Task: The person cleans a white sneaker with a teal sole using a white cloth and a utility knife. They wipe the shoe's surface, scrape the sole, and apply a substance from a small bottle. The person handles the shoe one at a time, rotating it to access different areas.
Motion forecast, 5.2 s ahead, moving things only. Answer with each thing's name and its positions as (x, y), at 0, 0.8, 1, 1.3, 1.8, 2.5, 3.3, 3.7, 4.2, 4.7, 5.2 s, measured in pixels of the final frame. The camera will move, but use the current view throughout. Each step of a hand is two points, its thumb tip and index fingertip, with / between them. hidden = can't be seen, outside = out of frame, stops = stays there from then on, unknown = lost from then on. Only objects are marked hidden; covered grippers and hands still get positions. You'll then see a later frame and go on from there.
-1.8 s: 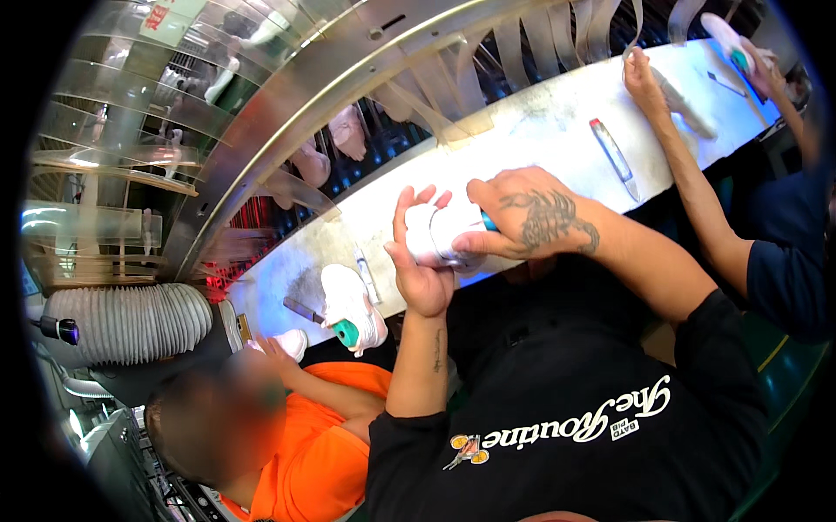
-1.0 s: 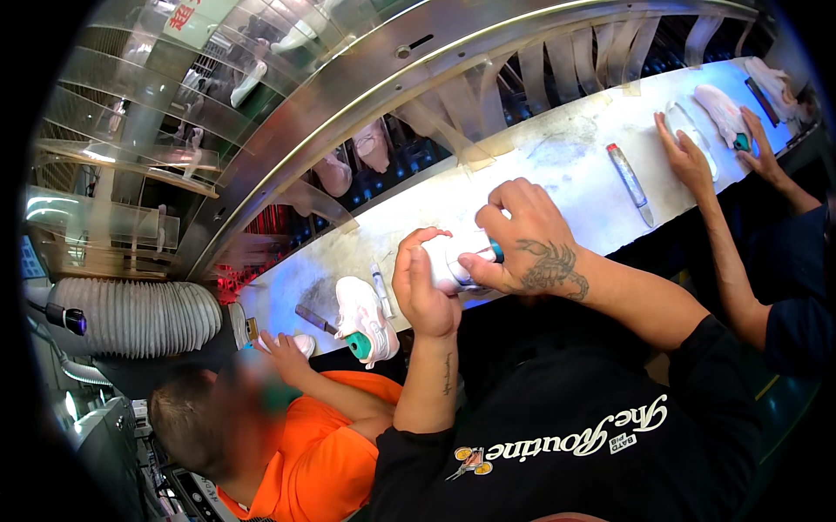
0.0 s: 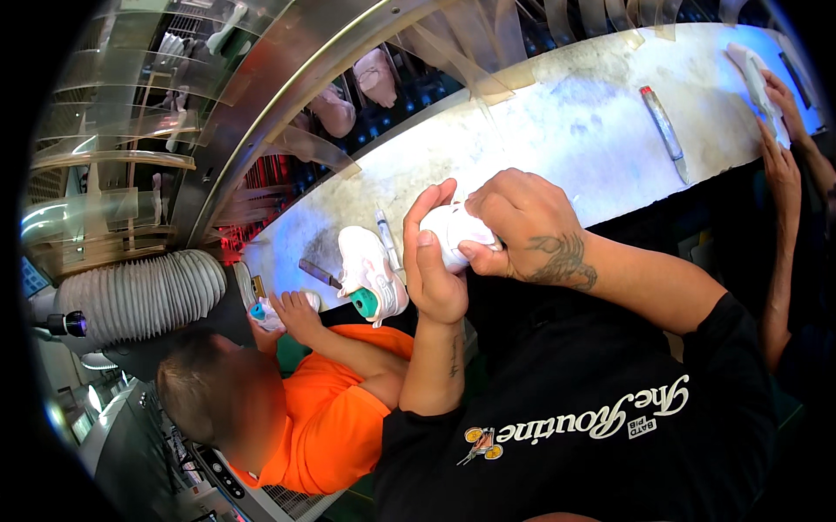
white and pink sneaker with teal insert: (457, 236) (465, 268) (463, 249) (446, 198) (473, 214) (463, 246) (459, 241) (467, 235) stops
left hand: (418, 232)/(436, 185) (430, 265)/(447, 228) (424, 237)/(431, 202) (403, 212)/(408, 160) (462, 234)/(414, 181) (495, 294)/(444, 216) (470, 280)/(433, 221) (465, 280)/(441, 217) (464, 282)/(442, 224) (475, 284)/(456, 223) (475, 277)/(447, 214)
right hand: (464, 250)/(481, 218) (473, 303)/(484, 267) (471, 276)/(481, 238) (451, 186)/(467, 160) (427, 168)/(447, 159) (491, 265)/(501, 245) (496, 255)/(499, 208) (497, 256)/(490, 186) (498, 263)/(484, 193) (491, 262)/(482, 192) (491, 256)/(477, 204)

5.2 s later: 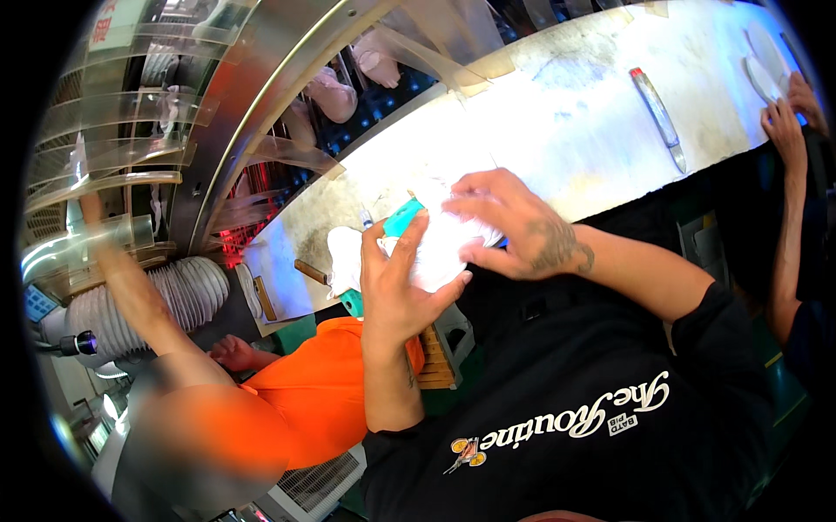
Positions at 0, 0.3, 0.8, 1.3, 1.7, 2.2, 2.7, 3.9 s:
white and pink sneaker with teal insert: (443, 239) (440, 237) (437, 238) (437, 249) (441, 243) (440, 238) (445, 233) (521, 169)
utility knife with red end: (658, 116) (658, 116) (658, 116) (658, 116) (658, 116) (658, 116) (658, 116) (591, 130)
left hand: (457, 277)/(424, 216) (467, 269)/(429, 203) (465, 268)/(431, 203) (462, 276)/(432, 219) (454, 266)/(417, 227) (443, 265)/(414, 223) (429, 271)/(414, 222) (542, 211)/(503, 153)
right hand: (470, 256)/(452, 205) (473, 262)/(459, 242) (470, 266)/(464, 250) (463, 271)/(460, 251) (470, 265)/(454, 211) (466, 265)/(453, 204) (471, 262)/(453, 198) (593, 92)/(594, 106)

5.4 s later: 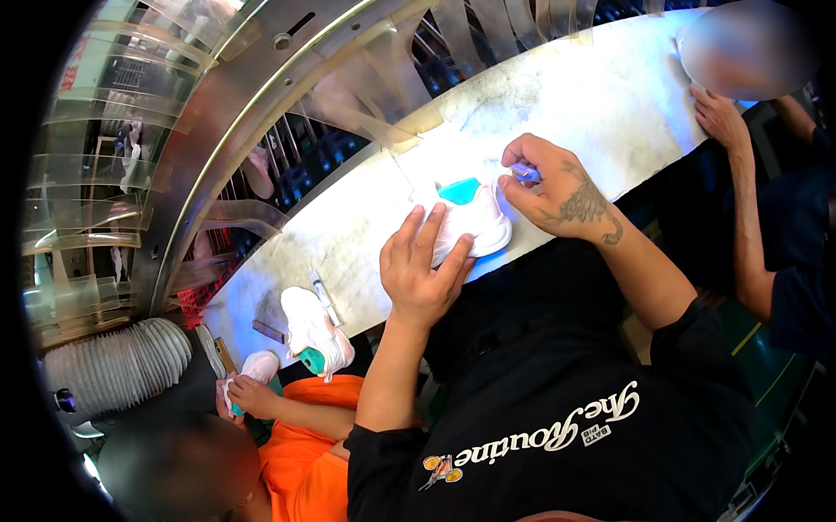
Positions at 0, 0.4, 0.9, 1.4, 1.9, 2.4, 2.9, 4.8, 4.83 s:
white and pink sneaker with teal insert: (464, 221) (466, 228) (452, 246) (449, 239) (463, 229) (464, 236) (465, 232) (463, 241) (464, 241)
utility knife with red end: (525, 172) (545, 183) (547, 180) (547, 180) (566, 176) (488, 186) (541, 160) (551, 162) (551, 162)
left hand: (471, 259)/(465, 240) (490, 253)/(458, 250) (462, 268)/(434, 273) (469, 263)/(438, 267) (479, 258)/(455, 251) (478, 259)/(451, 248) (487, 253)/(448, 256) (480, 260)/(441, 264) (478, 261)/(441, 266)
right hand: (507, 186)/(509, 164) (516, 218)/(492, 167) (479, 285)/(439, 232) (480, 279)/(452, 212) (524, 196)/(520, 161) (445, 160)/(463, 180) (516, 171)/(524, 147) (509, 279)/(475, 207) (507, 278)/(474, 202)

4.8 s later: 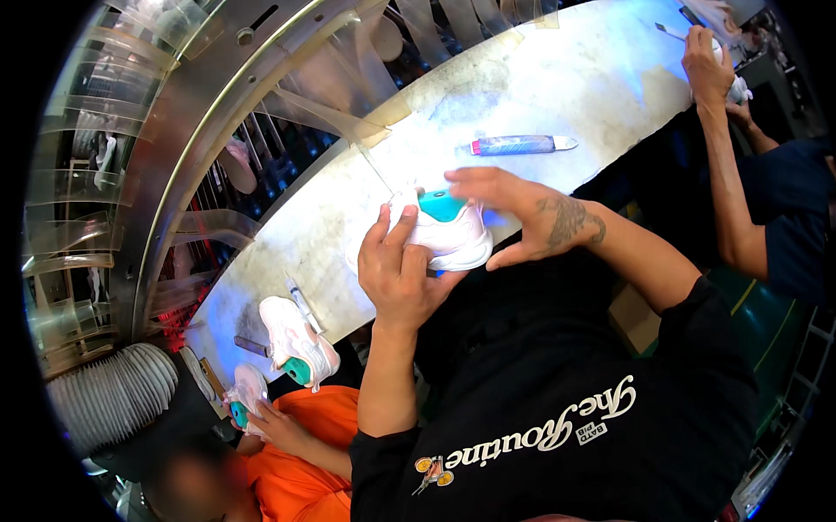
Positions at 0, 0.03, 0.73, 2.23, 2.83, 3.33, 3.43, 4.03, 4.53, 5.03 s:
white and pink sneaker with teal insert: (441, 232) (442, 232) (434, 234) (439, 218) (442, 217) (449, 220) (454, 220) (441, 223) (443, 220) (426, 225)
left hand: (461, 251)/(421, 258) (459, 253)/(421, 260) (451, 260)/(423, 267) (452, 248)/(423, 244) (467, 252)/(429, 242) (458, 252)/(427, 247) (459, 252)/(428, 247) (458, 253)/(430, 256) (459, 250)/(431, 253) (443, 263)/(395, 222)
right hand: (492, 266)/(451, 194) (491, 266)/(450, 189) (467, 259)/(440, 218) (466, 252)/(455, 161) (481, 239)/(479, 224) (491, 244)/(492, 218) (490, 245)/(493, 218) (464, 257)/(445, 188) stops

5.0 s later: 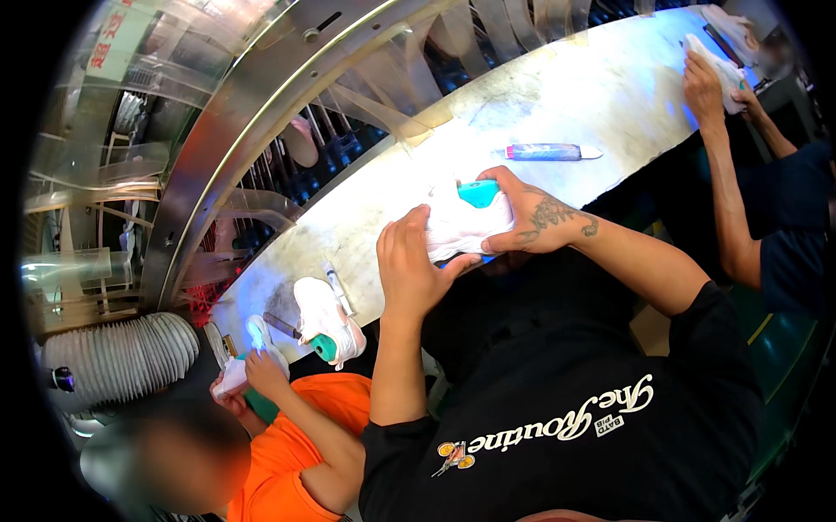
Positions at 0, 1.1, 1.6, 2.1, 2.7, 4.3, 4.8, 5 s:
white and pink sneaker with teal insert: (460, 219) (487, 244) (486, 247) (437, 261) (416, 266) (412, 247) (449, 230) (461, 230)
left hand: (473, 256)/(432, 214) (516, 281)/(428, 199) (482, 285)/(451, 196) (406, 264)/(413, 217) (363, 268)/(382, 239) (405, 266)/(362, 245) (445, 250)/(394, 223) (458, 251)/(409, 219)
right hand: (488, 248)/(484, 184) (509, 254)/(464, 180) (499, 272)/(462, 193) (446, 248)/(437, 193) (436, 302)/(427, 211) (445, 273)/(439, 209) (472, 262)/(471, 199) (486, 257)/(487, 196)

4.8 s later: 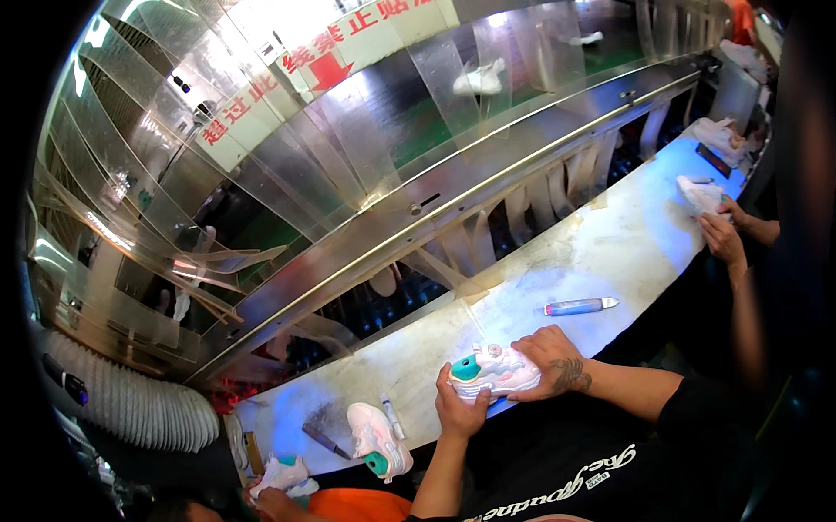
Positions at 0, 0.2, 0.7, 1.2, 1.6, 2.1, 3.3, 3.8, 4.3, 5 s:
white and pink sneaker with teal insert: (494, 372) (504, 372) (516, 376) (506, 367) (514, 366) (513, 365) (520, 364) (521, 363) (520, 368) (520, 372)
left hand: (488, 388)/(444, 365) (499, 389)/(458, 362) (518, 388)/(471, 376) (502, 384)/(457, 368) (512, 381)/(465, 366) (513, 378)/(469, 363) (519, 378)/(475, 363) (517, 375)/(474, 360) (503, 380)/(474, 363) (471, 395)/(470, 381)
right hand: (513, 397)/(514, 347) (525, 393)/(527, 344) (534, 392)/(533, 346) (529, 387)/(537, 344) (533, 377)/(543, 345) (539, 369)/(545, 343) (543, 370)/(547, 342) (544, 368)/(548, 341) (546, 369)/(550, 344) (547, 372)/(553, 348)

